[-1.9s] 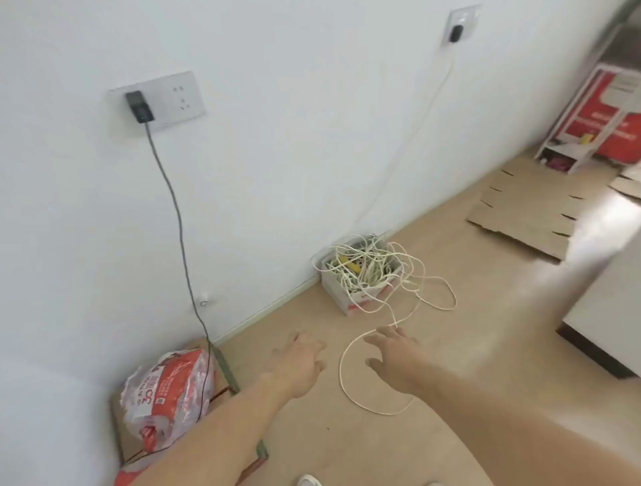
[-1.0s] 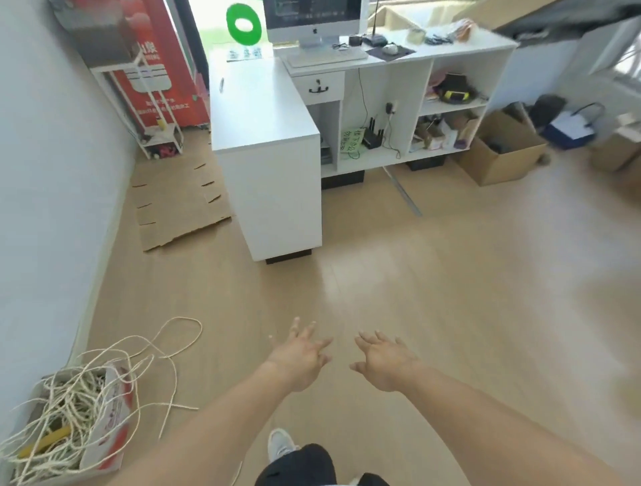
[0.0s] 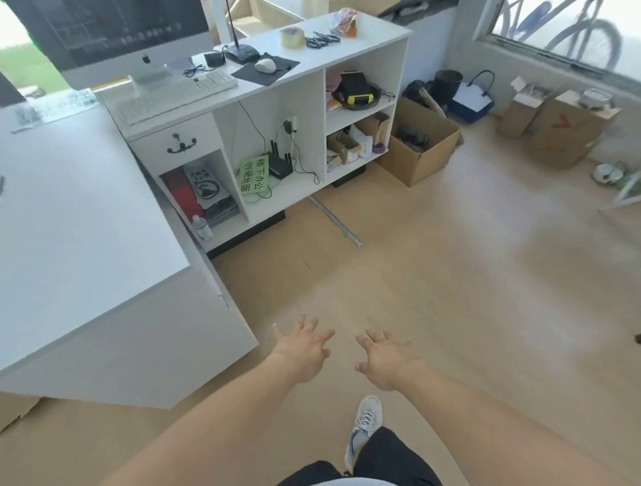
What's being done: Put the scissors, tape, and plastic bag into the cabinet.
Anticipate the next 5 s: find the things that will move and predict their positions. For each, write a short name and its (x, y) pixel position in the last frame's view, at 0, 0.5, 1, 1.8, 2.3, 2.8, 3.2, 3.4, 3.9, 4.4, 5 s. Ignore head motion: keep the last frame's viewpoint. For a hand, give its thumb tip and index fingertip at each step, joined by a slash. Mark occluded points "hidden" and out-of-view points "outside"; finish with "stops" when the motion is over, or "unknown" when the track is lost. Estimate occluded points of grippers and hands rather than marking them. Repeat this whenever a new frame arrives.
two pairs of blue-handled scissors: (322, 40) (322, 40) (322, 40) (322, 40) (322, 40) (317, 31) (315, 21) (315, 24) (315, 25) (317, 22) (349, 23)
left hand: (326, 346)/(331, 327) (323, 224)/(321, 213) (322, 147)/(324, 141) (346, 57)/(341, 50) (328, 37)/(323, 31) (320, 39)/(309, 32) (318, 34)/(316, 18) (318, 37)/(312, 30) (316, 43)/(312, 40) (319, 43)/(314, 41) (348, 53)/(337, 46)
right hand: (357, 361)/(358, 332) (351, 227)/(352, 213) (339, 150)/(341, 144) (348, 57)/(345, 50) (334, 29)/(333, 23) (323, 40)/(323, 36) (323, 32)/(318, 30) (320, 34)/(317, 32) (320, 40)/(318, 35) (324, 45)/(324, 38) (355, 50)/(355, 42)

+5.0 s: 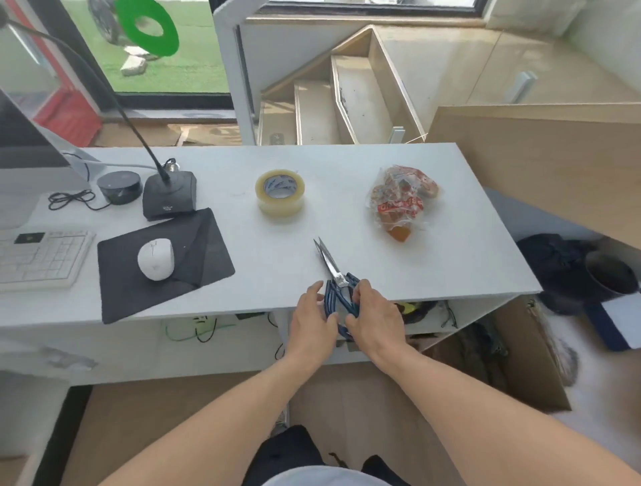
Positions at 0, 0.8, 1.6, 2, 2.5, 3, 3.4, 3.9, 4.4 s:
two pairs of blue-handled scissors: (340, 287) (352, 395) (322, 299) (318, 290) (326, 296) stops
left hand: (332, 313)/(322, 280) (346, 414)/(332, 372) (313, 319)/(315, 297) (309, 315)/(301, 292) (316, 323)/(311, 296) (318, 368)/(315, 335) (260, 342)/(253, 298) (271, 258)/(261, 224) (270, 220)/(255, 187)
right hand: (352, 313)/(358, 301) (363, 420)/(372, 413) (325, 302)/(332, 297) (318, 289)/(325, 282) (325, 294)/(329, 276) (344, 363)/(346, 336) (306, 326)/(311, 285) (293, 239)/(293, 210) (264, 202)/(267, 181)

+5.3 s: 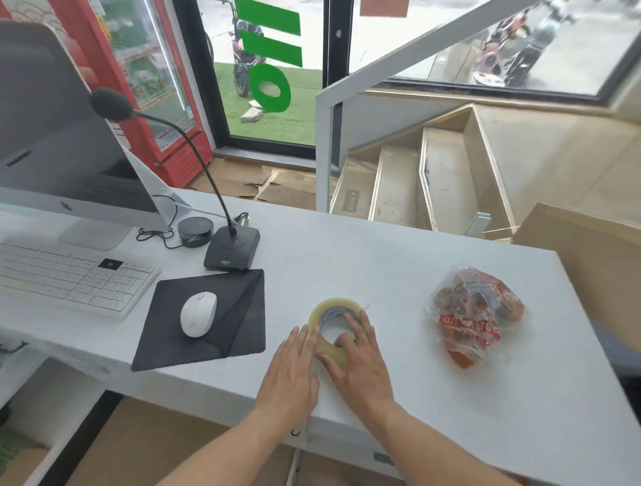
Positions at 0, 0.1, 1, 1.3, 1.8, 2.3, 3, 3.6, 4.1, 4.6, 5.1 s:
roll of clear packing tape: (337, 326) (333, 348) outside outside outside (416, 451) (400, 368) (404, 400) stops
left hand: (311, 364)/(311, 319) (308, 386)/(308, 339) outside outside outside (385, 459)/(381, 421) (366, 425)/(365, 393) (370, 469)/(367, 430) outside/(350, 485) (411, 434)/(400, 376) (442, 350)/(428, 311)
right hand: (323, 352)/(339, 357) (318, 376)/(335, 381) outside outside outside (401, 455)/(414, 449) (395, 374)/(396, 363) (386, 450)/(394, 422) outside/(410, 480) (449, 408)/(459, 361) (443, 344)/(466, 298)

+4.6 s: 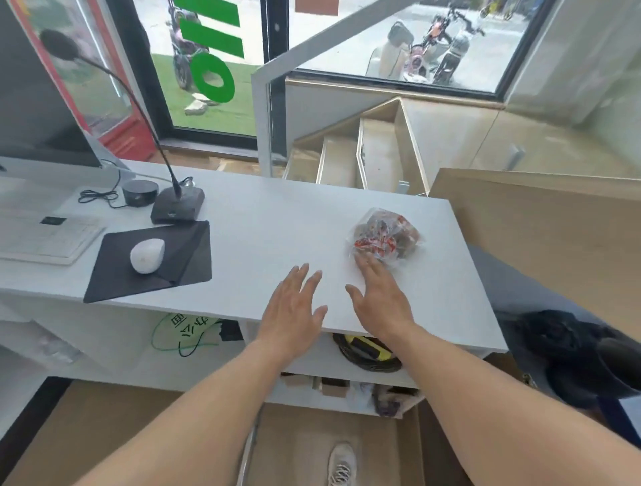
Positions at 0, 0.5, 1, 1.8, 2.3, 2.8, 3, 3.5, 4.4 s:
clear plastic bag with red print: (385, 236) (383, 239) (379, 246) (314, 329) (344, 392) (368, 335) (365, 320) (368, 303) (380, 298)
left hand: (323, 300)/(315, 263) (353, 257)/(344, 233) (353, 257)/(344, 234) (272, 382)/(274, 342) (307, 442)/(311, 394) (336, 372)/(337, 341) (335, 368)/(334, 340) (336, 361)/(337, 333) (330, 379)/(330, 350)
right hand: (351, 282)/(358, 251) (359, 263)/(376, 228) (384, 258)/(370, 237) (326, 373)/(307, 339) (363, 430)/(347, 396) (381, 359)/(375, 336) (376, 344)/(368, 325) (374, 331)/(367, 314) (367, 335)/(374, 310)

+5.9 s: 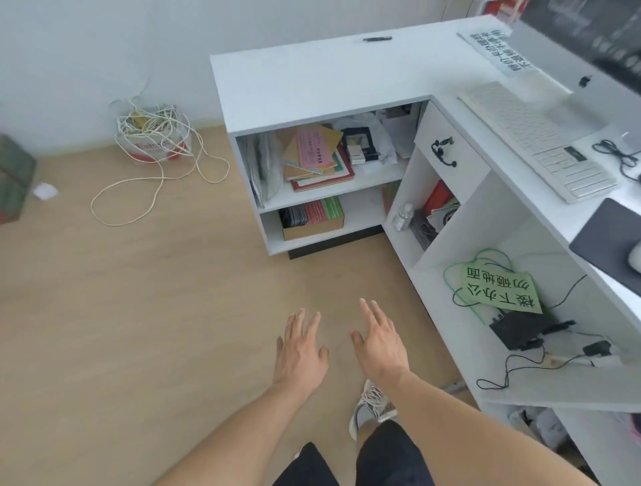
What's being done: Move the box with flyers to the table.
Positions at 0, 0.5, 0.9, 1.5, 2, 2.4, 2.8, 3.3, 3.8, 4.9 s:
cardboard box of colored flyers: (311, 217) (311, 217) (311, 217) (311, 217) (312, 213) (315, 217) (317, 218) (316, 221) (316, 222) (348, 239)
left hand: (323, 342)/(313, 309) (338, 261)/(327, 239) (321, 235)/(315, 215) (314, 239)/(308, 222) (315, 243)/(306, 227) (318, 251)/(312, 239) (300, 234)/(299, 229) (289, 235)/(280, 228) (289, 240)/(286, 240) (304, 253)/(302, 234)
right hand: (356, 328)/(365, 297) (369, 251)/(370, 227) (334, 226)/(338, 211) (324, 233)/(319, 218) (328, 227)/(321, 226) (334, 238)/(328, 237) (337, 223)/(335, 213) (347, 222)/(347, 205) (347, 210)/(345, 209) (396, 237)/(393, 235)

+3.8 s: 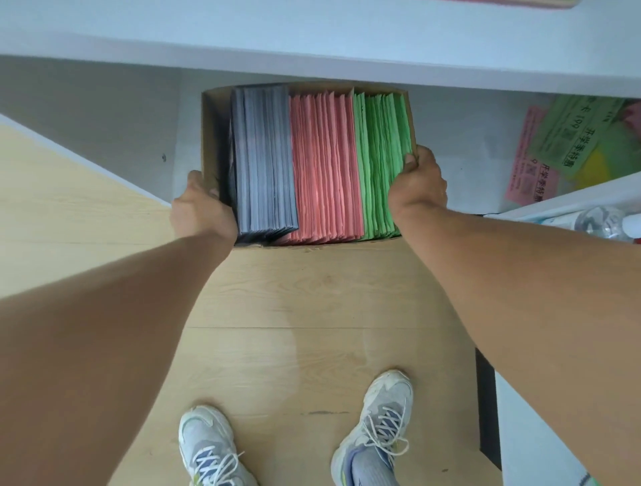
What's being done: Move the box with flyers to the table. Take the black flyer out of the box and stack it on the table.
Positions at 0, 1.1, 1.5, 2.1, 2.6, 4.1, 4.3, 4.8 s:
left hand: (205, 194)/(201, 188) outside unknown
right hand: (419, 155)/(413, 147) outside unknown

